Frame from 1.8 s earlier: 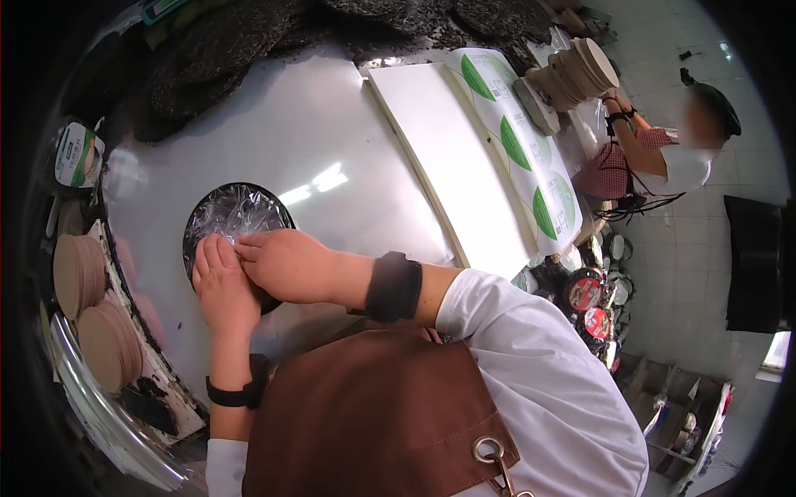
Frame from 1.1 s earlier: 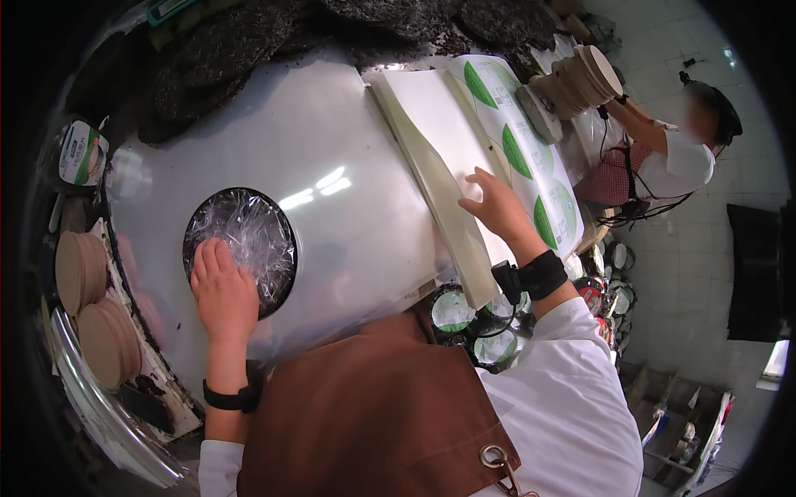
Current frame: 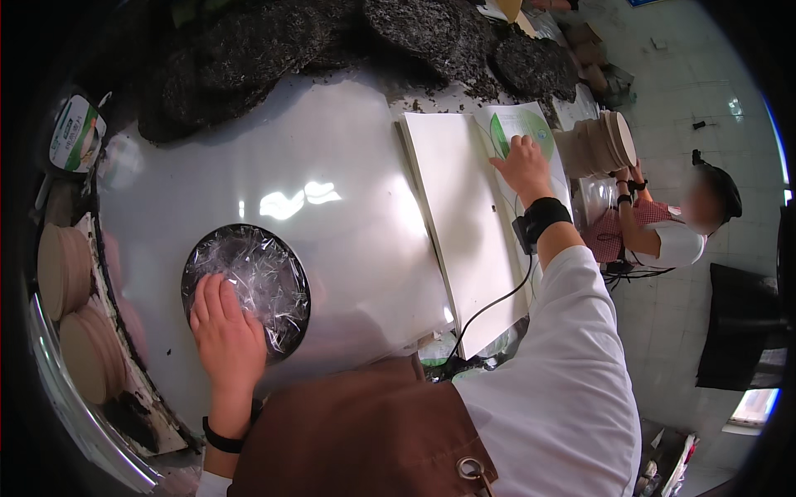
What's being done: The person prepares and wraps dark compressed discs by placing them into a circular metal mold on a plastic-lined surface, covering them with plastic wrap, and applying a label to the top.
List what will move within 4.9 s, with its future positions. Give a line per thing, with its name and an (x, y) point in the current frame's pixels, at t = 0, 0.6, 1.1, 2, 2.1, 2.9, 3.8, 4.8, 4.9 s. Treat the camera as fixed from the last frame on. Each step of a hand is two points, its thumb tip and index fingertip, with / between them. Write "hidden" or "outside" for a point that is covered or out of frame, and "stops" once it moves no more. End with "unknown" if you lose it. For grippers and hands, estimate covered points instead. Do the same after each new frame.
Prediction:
circular metal mold: (246, 293) (244, 292) (244, 289) (335, 256) (367, 246) (395, 259) (482, 239) (303, 360) (268, 314)
plastic-wrapped dark disc: (246, 292) (236, 288) (243, 290) (239, 286) (250, 275) hidden hidden hidden hidden
round green and white label: (520, 133) (206, 342) (213, 330) (222, 330) (229, 335) hidden hidden hidden hidden
clear plastic sheet: hidden hidden hidden hidden hidden (281, 315) (294, 279) (281, 232) (273, 268)
left hand: (242, 314)/(225, 281) (254, 299)/(236, 272) (259, 350)/(236, 317) (200, 296)/(187, 276) (196, 287)/(185, 267) (283, 347)/(273, 334) (277, 355)/(273, 345) (182, 231)/(184, 255) (183, 298)/(179, 320)
right hand: (501, 149)/(514, 150) (313, 292)/(278, 285) (231, 311)/(215, 249) (255, 269)/(239, 219) (292, 255)/(287, 208) (285, 291)/(338, 315) (396, 270)/(408, 253) (362, 391)/(353, 386) (318, 346)/(303, 337)

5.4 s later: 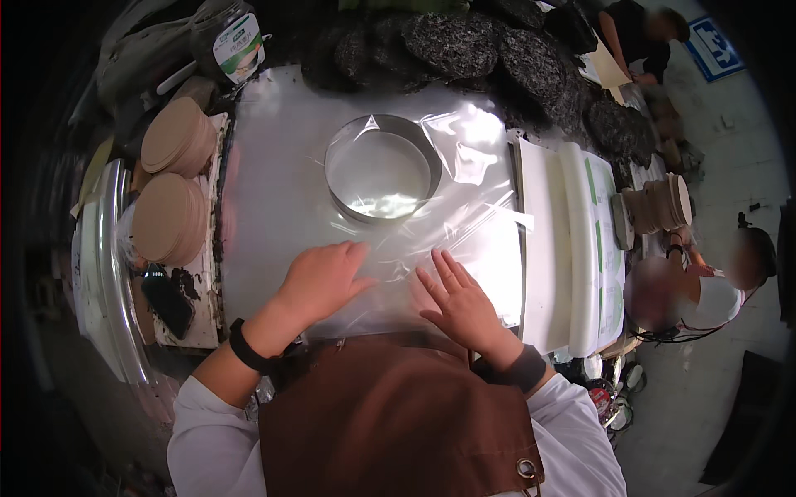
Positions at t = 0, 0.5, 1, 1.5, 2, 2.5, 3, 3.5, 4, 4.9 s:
circular metal mold: (383, 166) (383, 166) (383, 166) (383, 166) (383, 166) (383, 166) (383, 166) (375, 176) (390, 176) (393, 205)
clear plastic sheet: (386, 205) (380, 182) (380, 182) (380, 182) (380, 182) (380, 182) (380, 182) (380, 182) (380, 182) (368, 203)
round cardboard disc: (164, 219) (164, 219) (164, 219) (161, 223) (380, 158) hidden hidden hidden hidden hidden
dark compressed disc: (532, 65) (459, 41) (502, 47) (495, 39) (476, 42) (380, 171) (380, 179) (375, 176) hidden hidden
dark compressed disc: hidden hidden hidden hidden (513, 49) (513, 49) (498, 35) (454, 40) (385, 165) (388, 190)
left hand: (361, 277)/(355, 253) (352, 101)/(333, 60) (229, 147)/(209, 101) (180, 223)/(162, 207) (388, 194)/(399, 165) (361, 207)/(380, 132) (401, 242)/(403, 197) (319, 125)/(337, 125) (341, 156)/(345, 129) (247, 251)/(231, 219)
right hand: (427, 317)/(419, 278) (433, 94)/(424, 47) (487, 79)/(503, 35) (532, 38)/(529, 23) (523, 117)/(520, 71) (410, 201)/(395, 151) (483, 79)/(484, 41) (509, 100)/(491, 70) (358, 218)/(349, 156) (355, 226)/(350, 174)

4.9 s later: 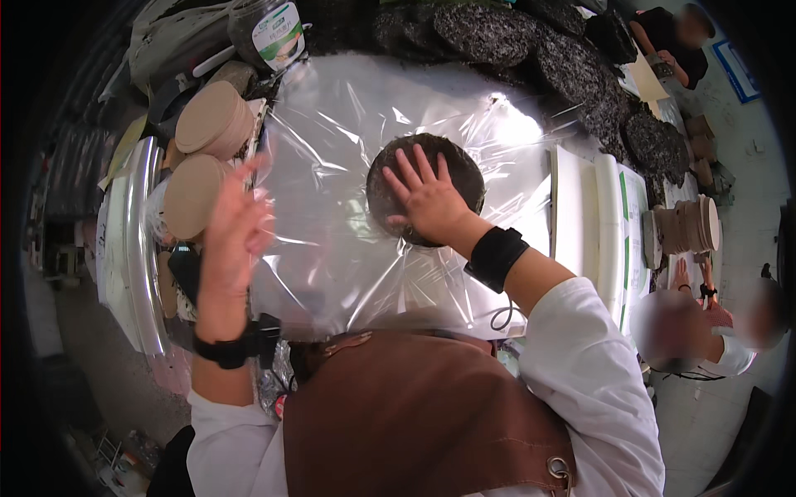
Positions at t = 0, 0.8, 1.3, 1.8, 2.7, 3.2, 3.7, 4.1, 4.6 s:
circular metal mold: (425, 193) (425, 193) (425, 193) (425, 193) (425, 193) (418, 205) (425, 205) stops
clear plastic sheet: (404, 199) (443, 198) (456, 229) (454, 202) (428, 226) (400, 203) (401, 188) stops
dark compressed disc: (425, 189) (422, 203) (428, 207) (432, 209) (437, 203) (420, 204) stops
left hand: (281, 236)/(267, 203) (426, 198)/(425, 195) (437, 234)/(442, 183) (443, 220)/(448, 185) (404, 221)/(400, 194) (398, 210)/(391, 178) (404, 202)/(395, 170) stops
right hand: (390, 220)/(388, 169) (432, 248)/(433, 243) (521, 265)/(520, 249) (419, 258)/(423, 226) (399, 205)/(392, 186) (565, 241)/(594, 214) (577, 328)/(592, 314) (601, 336)/(605, 335) (606, 337)/(611, 342)

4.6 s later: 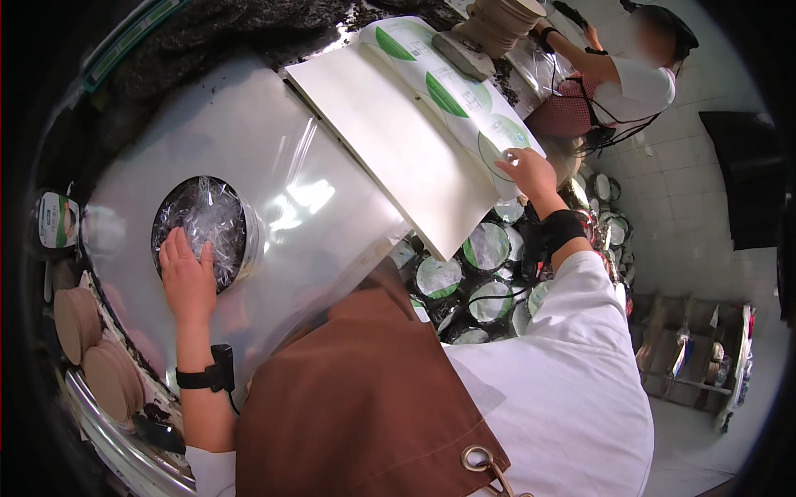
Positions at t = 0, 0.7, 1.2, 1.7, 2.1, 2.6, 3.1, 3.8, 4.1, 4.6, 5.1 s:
circular metal mold: (208, 236) (205, 237) (198, 240) (204, 236) (203, 222) (356, 210) (372, 182) (232, 313) (173, 214) (165, 212) (165, 212)
round green and white label: (504, 147) (199, 144) (181, 243) (190, 238) (169, 236) (194, 225) hidden hidden hidden hidden hidden
clear plastic sheet: hidden hidden hidden hidden hidden hidden (251, 242) (228, 175) (245, 225) (224, 226) (216, 224)
left hand: (203, 243)/(178, 228) (219, 245)/(188, 229) (208, 252)/(190, 232) (229, 293)/(202, 279) (221, 279)/(157, 253) (180, 236)/(169, 232) (244, 300)/(211, 285) (155, 223)/(163, 237) (182, 288)/(173, 287) (213, 274)/(162, 239) (141, 394)/(114, 394)
right hand: (495, 170)/(506, 170) (266, 186)/(232, 171) (189, 257)/(173, 210) (205, 272)/(174, 246) (204, 282)/(170, 262) (229, 148)/(224, 124) (276, 175)/(293, 176) (323, 332)/(313, 331) (219, 278)/(205, 265) (317, 298)/(280, 268) (227, 43)/(212, 8)

